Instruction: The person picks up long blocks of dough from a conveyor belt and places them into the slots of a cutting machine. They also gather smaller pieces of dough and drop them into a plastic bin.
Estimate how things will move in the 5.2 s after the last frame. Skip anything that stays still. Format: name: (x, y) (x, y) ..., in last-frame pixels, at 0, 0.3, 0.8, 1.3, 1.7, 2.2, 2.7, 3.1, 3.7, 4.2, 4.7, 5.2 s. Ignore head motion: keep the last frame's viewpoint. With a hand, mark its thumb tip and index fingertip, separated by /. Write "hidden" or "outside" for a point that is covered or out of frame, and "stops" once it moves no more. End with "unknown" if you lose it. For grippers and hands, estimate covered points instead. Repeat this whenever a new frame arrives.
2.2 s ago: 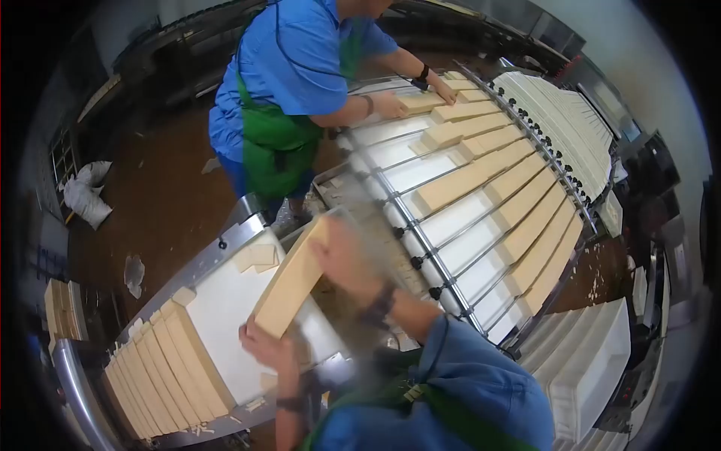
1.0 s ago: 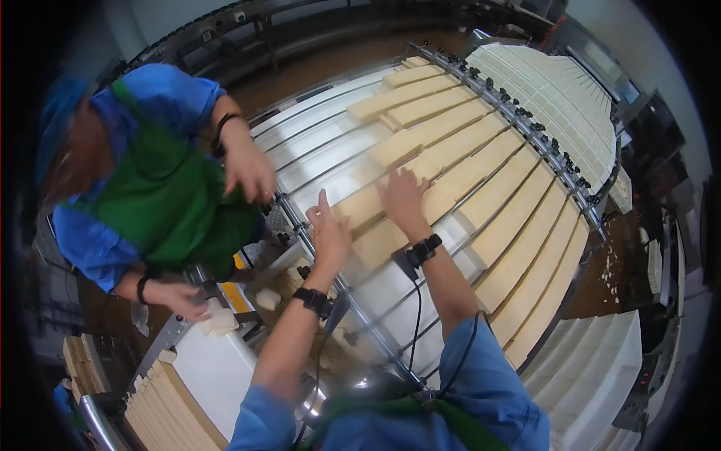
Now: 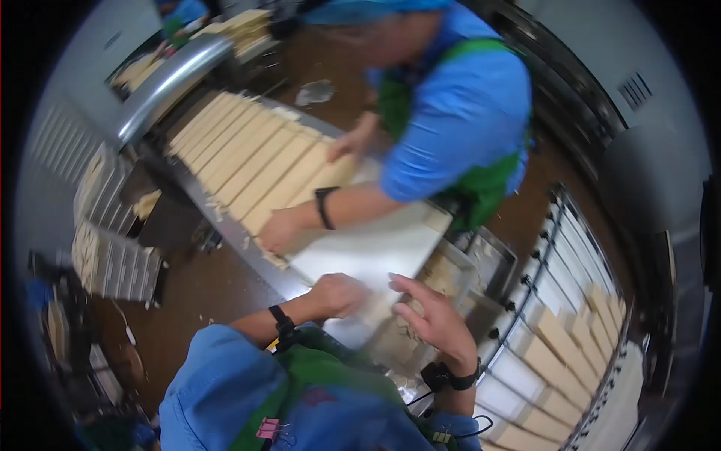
long dough block: (284, 187) (284, 187) (284, 189) (320, 206) (367, 254) (516, 373) (530, 382) (539, 391) stops
long dough block: (268, 175) (268, 175) (268, 175) (268, 175) (268, 175) (268, 175) (268, 175) (268, 175) (310, 197) (314, 205) (347, 247) (488, 381)
left hand: (358, 300)/(364, 294) (254, 241)/(237, 230) (269, 229)/(251, 209) (289, 239)/(277, 210) (319, 264)/(322, 228) (483, 366)/(514, 346) (514, 368)/(531, 347) (495, 349)/(515, 336) (276, 238)/(257, 218) (285, 236)/(265, 214) (304, 261)/(307, 226) (452, 374)/(482, 354)
right hand: (397, 309)/(395, 278) (274, 219)/(281, 194) (317, 156)/(331, 146) (363, 184)/(379, 186) (405, 254)/(421, 260) (548, 385)/(550, 387) (526, 375)/(539, 380) (510, 365)/(533, 364) (336, 177)/(345, 162) (329, 162)/(340, 155) (390, 245)/(406, 247) (529, 404)/(533, 404)

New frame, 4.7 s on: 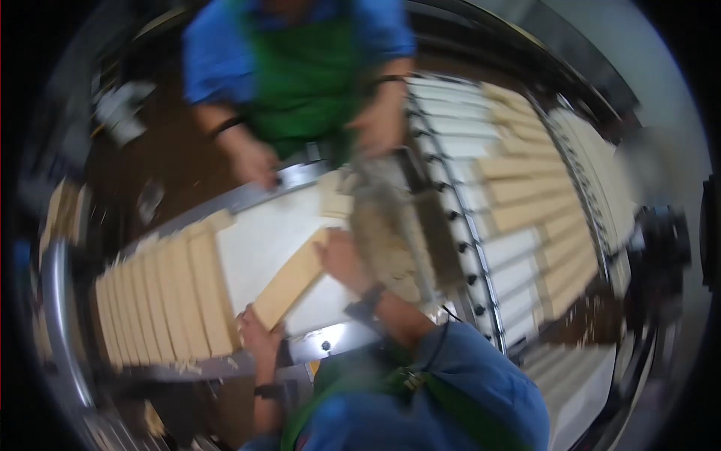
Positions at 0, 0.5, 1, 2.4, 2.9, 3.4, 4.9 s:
long dough block: (291, 281) (483, 249) (522, 243) hidden (535, 241) (535, 241) hidden
long dough block: (182, 298) hidden hidden (208, 291) (279, 281) (407, 275) (542, 266)
left hand: (279, 326)/(250, 303) (461, 275)/(463, 242) (510, 252)/(514, 227) (229, 334)/(200, 336) (264, 329)/(238, 305) (367, 309)/(360, 278) (413, 291)/(413, 271)
right hand: (315, 246)/(327, 234) (532, 229)/(534, 226) (530, 236)/(543, 230) (195, 252)/(190, 234) (307, 231)/(314, 222) (464, 256)/(473, 246) (496, 279)/(509, 257)

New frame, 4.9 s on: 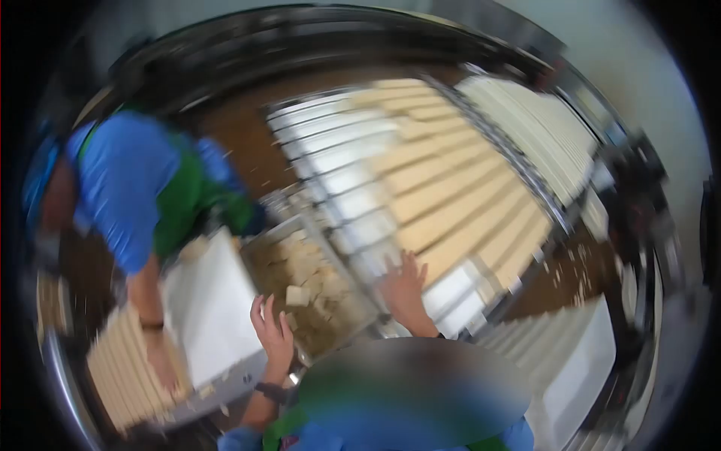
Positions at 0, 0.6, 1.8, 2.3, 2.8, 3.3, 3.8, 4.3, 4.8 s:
long dough block: (141, 362) (141, 362) (195, 329) (245, 312) (430, 311) (450, 292) (466, 275) hidden hidden
left hand: (280, 315)/(272, 297) (172, 399)/(164, 406) (193, 368)/(168, 355) (232, 351)/(208, 331) (408, 348)/(406, 317) (428, 315)/(424, 292) (358, 318)/(358, 289) (210, 388)/(197, 380) (169, 390)/(154, 396)
right hand: (381, 282)/(388, 255) (146, 374)/(132, 360) (186, 282)/(195, 271) (264, 282)/(278, 268) (472, 266)/(471, 266) (447, 292)/(460, 273) (415, 320)/(419, 293) (238, 350)/(214, 334) (142, 348)/(131, 332)

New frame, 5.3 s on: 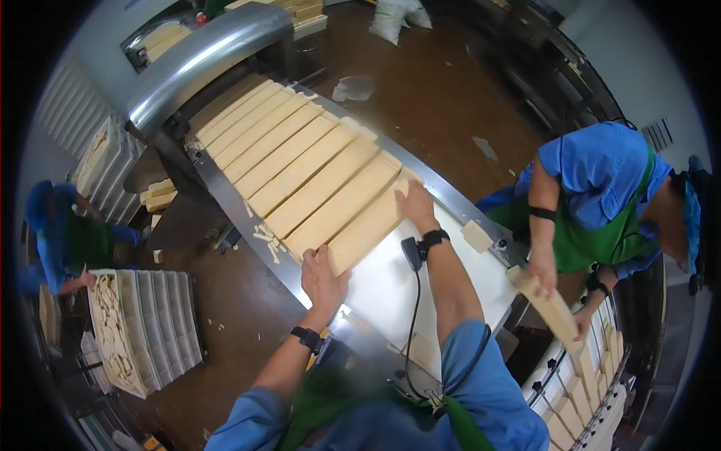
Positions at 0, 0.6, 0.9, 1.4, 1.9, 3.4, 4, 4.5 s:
long dough block: (367, 227) (452, 323) (509, 414) outside outside outside outside outside
left hand: (347, 273)/(325, 247) (398, 325)/(409, 297) (467, 399)/(493, 383) outside outside outside outside (465, 383)/(479, 372)
right hand: (397, 193)/(409, 184) (479, 316)/(492, 319) (520, 414)/(528, 420) outside outside outside outside outside

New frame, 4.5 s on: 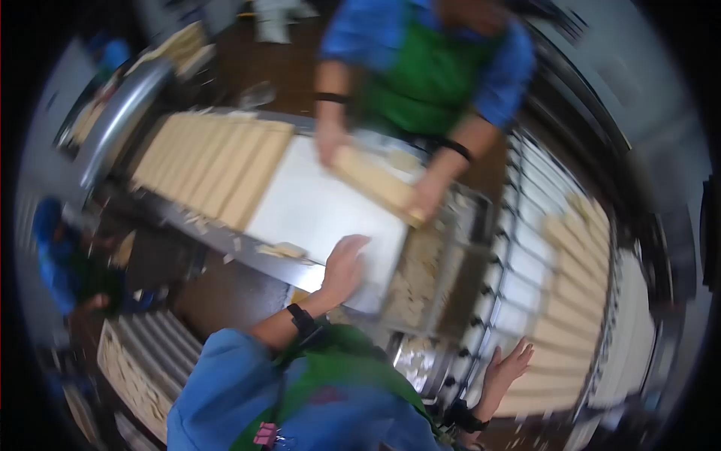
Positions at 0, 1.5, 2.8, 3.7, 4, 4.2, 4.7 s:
long dough block: (257, 178) (339, 201) (551, 263) (565, 275) (564, 274) (563, 275) (545, 268)
left hand: (360, 256)/(366, 238) (307, 236)/(300, 201) (532, 259)/(542, 232) (450, 248)/(461, 235) (505, 259)/(507, 244) (526, 259)/(519, 244) (525, 262)/(517, 247)
right hand: (499, 351)/(526, 339) (376, 190)/(387, 190) (552, 265)/(565, 273) (520, 253)/(537, 242) (522, 251)/(541, 250) (520, 255)/(539, 251) (562, 279)/(568, 288)

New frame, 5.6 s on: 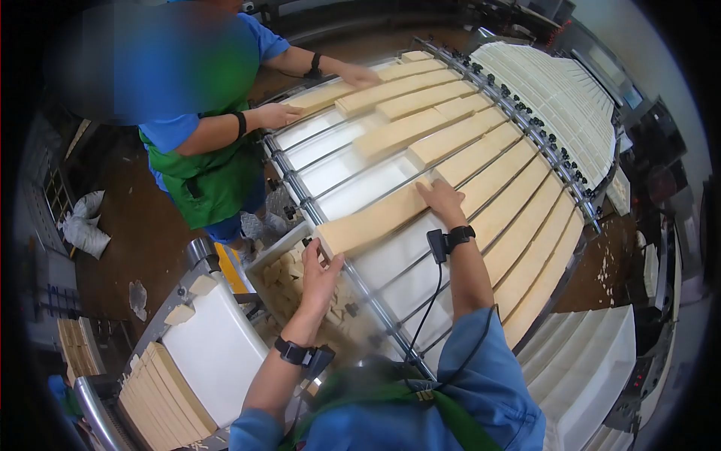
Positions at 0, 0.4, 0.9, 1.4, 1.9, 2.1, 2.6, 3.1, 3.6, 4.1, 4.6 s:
long dough block: (374, 218) (375, 217) (391, 209) (382, 216) (393, 216) stops
long dough block: hidden hidden hidden hidden (177, 401) (177, 401) (177, 399) (180, 395) (211, 378) (255, 292) (349, 193)
flat square dough piece: hidden (437, 177) (481, 154) (437, 205) (271, 321) hidden hidden hidden hidden hidden hidden
left hand: (340, 254)/(320, 238) (341, 255)/(323, 239) (364, 245)/(350, 231) (352, 238)/(344, 242) (259, 374)/(253, 362) (223, 429)/(219, 425) (204, 427)/(191, 433) (204, 423)/(188, 429) (224, 411)/(197, 401) (243, 335)/(215, 318) (329, 219)/(309, 185)
right hand: (416, 185)/(433, 189) (412, 191)/(432, 193) (510, 169)/(493, 158) (444, 200)/(443, 188) (273, 311)/(265, 300) (188, 400)/(180, 388) (164, 381)/(157, 368) (159, 365)/(154, 353) (204, 341)/(208, 325) (281, 246)/(296, 223) (378, 169)/(394, 157)

